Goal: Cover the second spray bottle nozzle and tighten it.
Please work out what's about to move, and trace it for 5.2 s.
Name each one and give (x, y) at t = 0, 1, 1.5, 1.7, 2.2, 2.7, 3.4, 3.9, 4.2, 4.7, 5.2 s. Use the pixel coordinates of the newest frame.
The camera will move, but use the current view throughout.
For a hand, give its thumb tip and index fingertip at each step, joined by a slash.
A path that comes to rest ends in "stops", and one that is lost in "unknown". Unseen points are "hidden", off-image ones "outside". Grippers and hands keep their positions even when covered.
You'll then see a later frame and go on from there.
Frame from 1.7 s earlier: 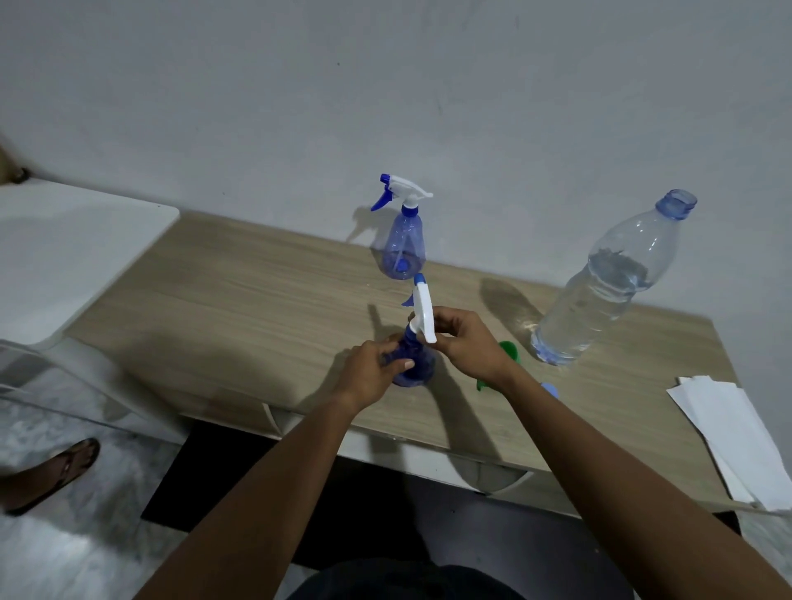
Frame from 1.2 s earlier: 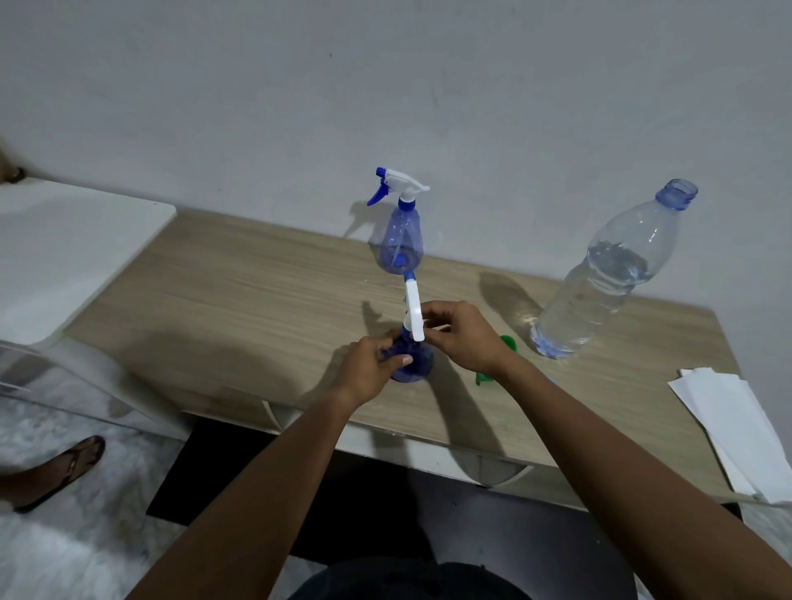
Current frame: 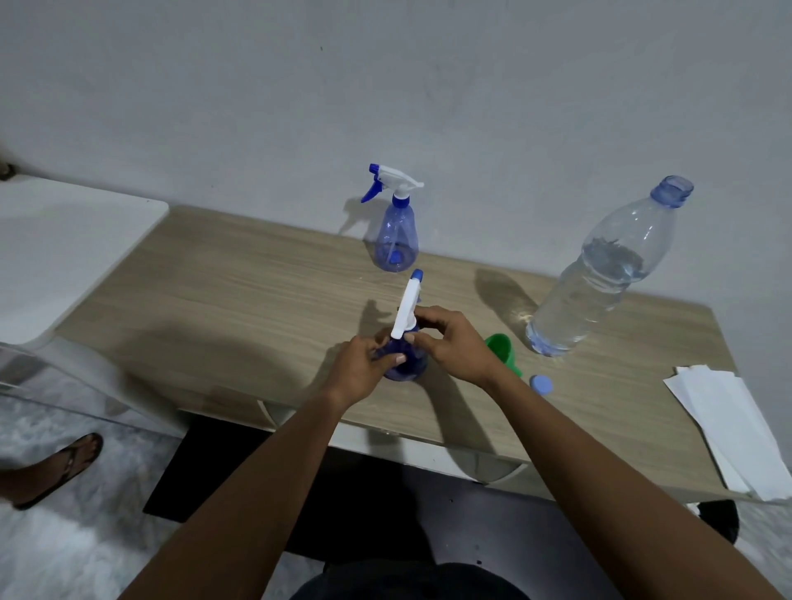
small round blue spray bottle: (403, 359) (403, 362) (403, 363) (403, 363) (403, 362) (401, 364) (416, 396) (415, 430) stops
white spray head with light blue trigger: (407, 306) (410, 309) (411, 311) (411, 311) (412, 310) (410, 310) (430, 312) (425, 341) stops
left hand: (401, 356)/(401, 345) (396, 357)/(402, 346) (394, 358)/(401, 356) (393, 358)/(399, 348) (393, 358)/(399, 347) (395, 358)/(396, 349) (417, 380)/(422, 362) (416, 405)/(419, 404) stops
right hand: (411, 337)/(403, 323) (404, 339)/(406, 326) (409, 346)/(412, 321) (406, 341)/(403, 326) (410, 346)/(412, 323) (399, 342)/(403, 327) (421, 343)/(417, 329) (408, 360)/(409, 351) (405, 359)/(405, 359) stops

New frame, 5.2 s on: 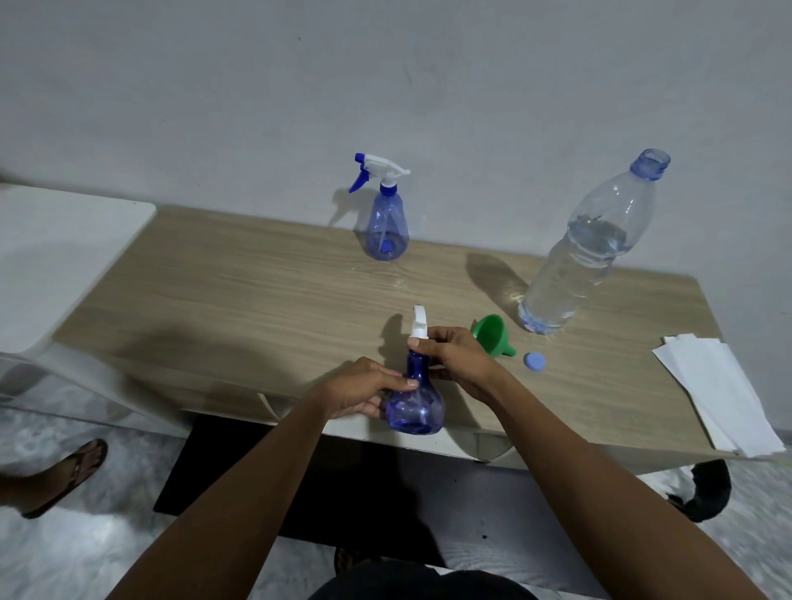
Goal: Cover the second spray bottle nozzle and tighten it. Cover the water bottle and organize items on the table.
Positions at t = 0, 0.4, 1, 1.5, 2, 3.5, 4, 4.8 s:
small round blue spray bottle: (415, 406) (416, 401) (423, 325) (437, 252) (436, 244) stops
white spray head with light blue trigger: (418, 323) (422, 320) (430, 246) (455, 194) stops
large clear water bottle: (589, 247) (589, 247) (589, 247) (589, 247) (589, 247) (595, 249) (610, 259) (605, 254)
light blue bottle cap: (535, 360) (535, 360) hidden hidden hidden (588, 335) (704, 154) (682, 156)
left hand: (417, 387)/(416, 387) (418, 382)/(417, 383) (420, 329)/(418, 304) (436, 264)/(436, 236) (431, 252)/(426, 234) (606, 276)/(592, 249) (657, 223)/(609, 170) (637, 222)/(603, 178)
right hand: (406, 343)/(406, 344) (408, 339)/(408, 340) (428, 286)/(428, 272) (445, 236)/(451, 220) (445, 234)/(449, 214) (575, 341)/(571, 336) (685, 159)/(671, 152) (647, 157)/(686, 169)

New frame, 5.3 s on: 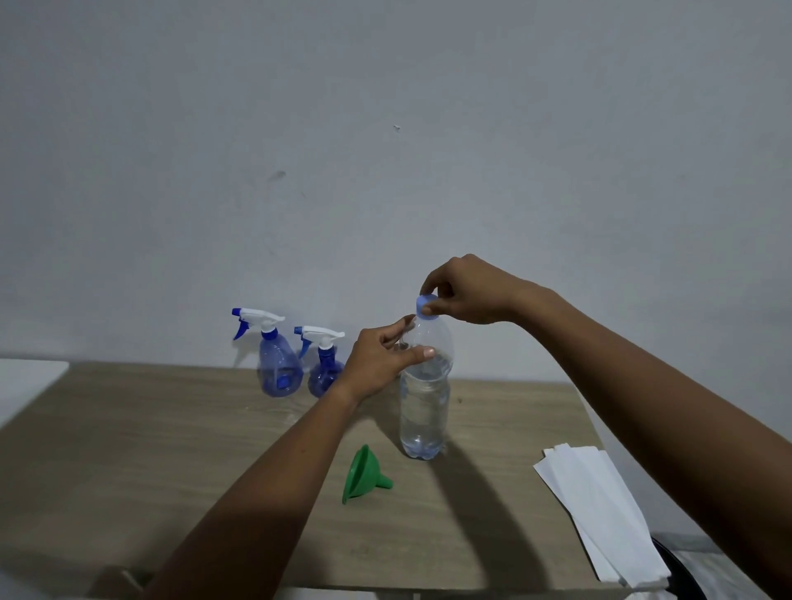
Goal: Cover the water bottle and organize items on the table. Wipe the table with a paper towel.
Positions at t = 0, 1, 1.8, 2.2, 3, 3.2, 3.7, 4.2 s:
large clear water bottle: (424, 380) (425, 382) (426, 367) (426, 369) (421, 325) stops
light blue bottle cap: (427, 306) (429, 306) (428, 306) (427, 307) (423, 267) (420, 264) stops
green plastic funnel: (365, 475) (365, 475) (371, 477) (364, 437) (376, 386) stops
white paper towel sheet: (603, 513) (603, 513) (603, 513) (603, 513) (603, 513) (603, 513) (603, 513) (596, 497)
left hand: (431, 354)/(413, 315) (430, 359)/(407, 318) (360, 510)/(378, 449) (370, 458)/(361, 427) (381, 393)/(364, 386) (384, 390)/(366, 384) (385, 406)/(367, 388) (511, 497)/(499, 468)
right hand: (423, 304)/(426, 300) (413, 298)/(448, 328) (403, 416)/(436, 375) (403, 416)/(437, 376) (399, 360)/(429, 330) (399, 359)/(426, 328) (411, 382)/(446, 356) (549, 488)/(556, 472)

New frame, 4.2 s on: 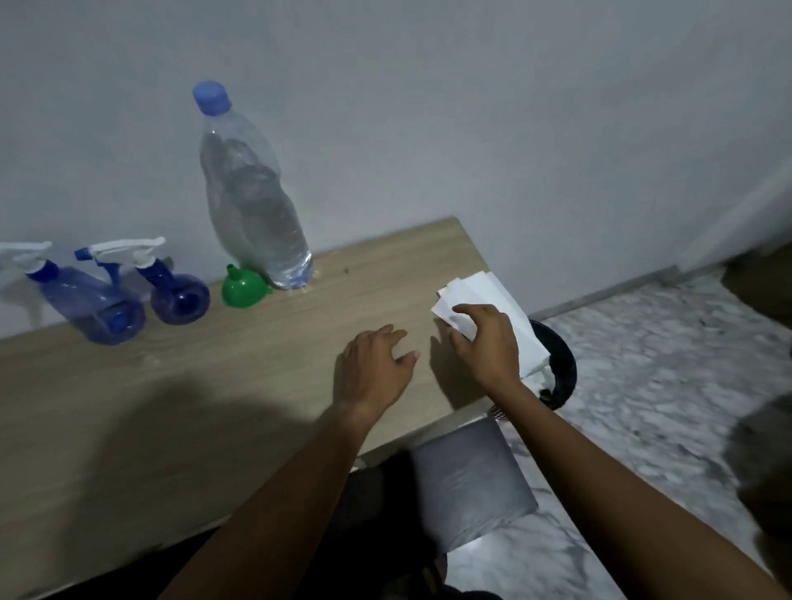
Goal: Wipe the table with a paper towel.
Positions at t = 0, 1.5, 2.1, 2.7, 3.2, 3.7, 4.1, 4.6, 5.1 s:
white paper towel sheet: (491, 315) (498, 285) (511, 236) (357, 297) (213, 332) (209, 337) (216, 342) (193, 358) (263, 322)
left hand: (417, 350)/(401, 327) (473, 377)/(452, 334) (466, 388)/(448, 337) (327, 396)/(302, 359) (178, 448)/(139, 410) (174, 450)/(143, 408) (174, 449)/(143, 409) (174, 450)/(143, 409) (222, 443)/(187, 396)
right hand: (450, 328)/(454, 311) (543, 296)/(531, 293) (566, 234)/(552, 244) (358, 294)/(351, 300) (179, 355)/(171, 356) (145, 393)/(156, 367) (173, 373)/(169, 350) (167, 389)/(146, 376) (230, 356)/(221, 333)

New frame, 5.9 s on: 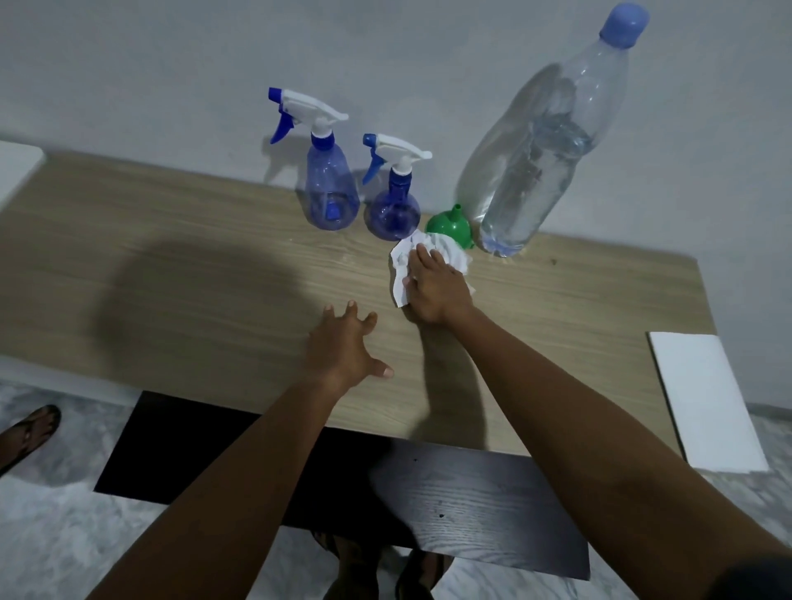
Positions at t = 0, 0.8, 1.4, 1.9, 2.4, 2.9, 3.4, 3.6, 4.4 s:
white paper towel sheet: (427, 260) (460, 331) (452, 371) (446, 365) (443, 342) (376, 270) (274, 248) (284, 293) (429, 357)
left hand: (393, 372)/(371, 310) (395, 377)/(369, 321) (406, 403)/(377, 341) (406, 403)/(376, 340) (395, 396)/(371, 332) (319, 379)/(291, 316) (288, 393)/(264, 319) (287, 396)/(261, 321) (382, 415)/(353, 348)
right hand: (408, 282)/(414, 254) (460, 368)/(452, 334) (461, 400)/(445, 390) (462, 360)/(461, 358) (436, 383)/(435, 344) (367, 304)/(365, 275) (269, 284)/(267, 258) (288, 334)/(278, 306) (435, 380)/(427, 342)

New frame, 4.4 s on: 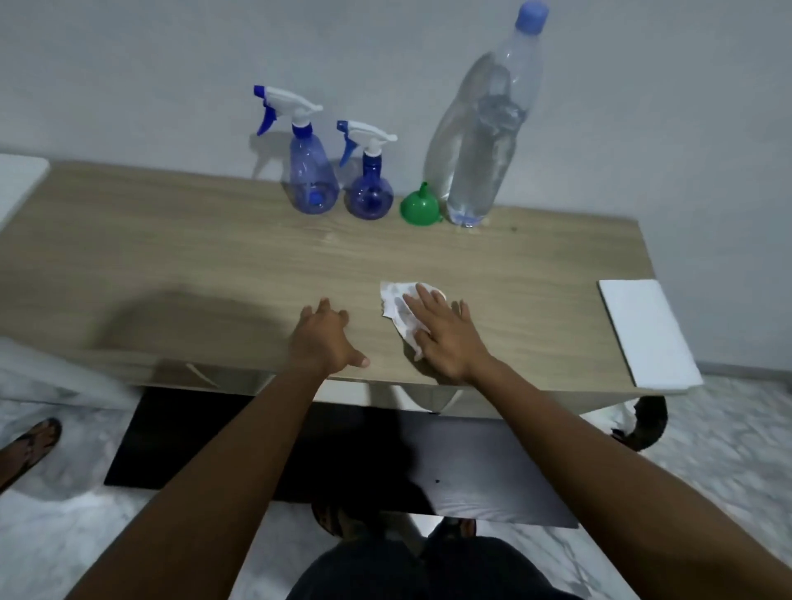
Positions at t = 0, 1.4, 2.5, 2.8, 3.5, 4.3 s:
white paper towel sheet: (407, 308) (415, 288) (297, 290) (348, 305) (647, 313) (745, 325)
left hand: (370, 362)/(341, 310) (386, 346)/(378, 291) (293, 340)/(269, 293) (324, 362)/(313, 313) (560, 352)/(545, 303) (707, 338)/(635, 283)
right hand: (413, 326)/(405, 297) (422, 319)/(415, 304) (329, 314)/(300, 304) (365, 327)/(352, 322) (666, 334)/(675, 318) (768, 341)/(759, 337)

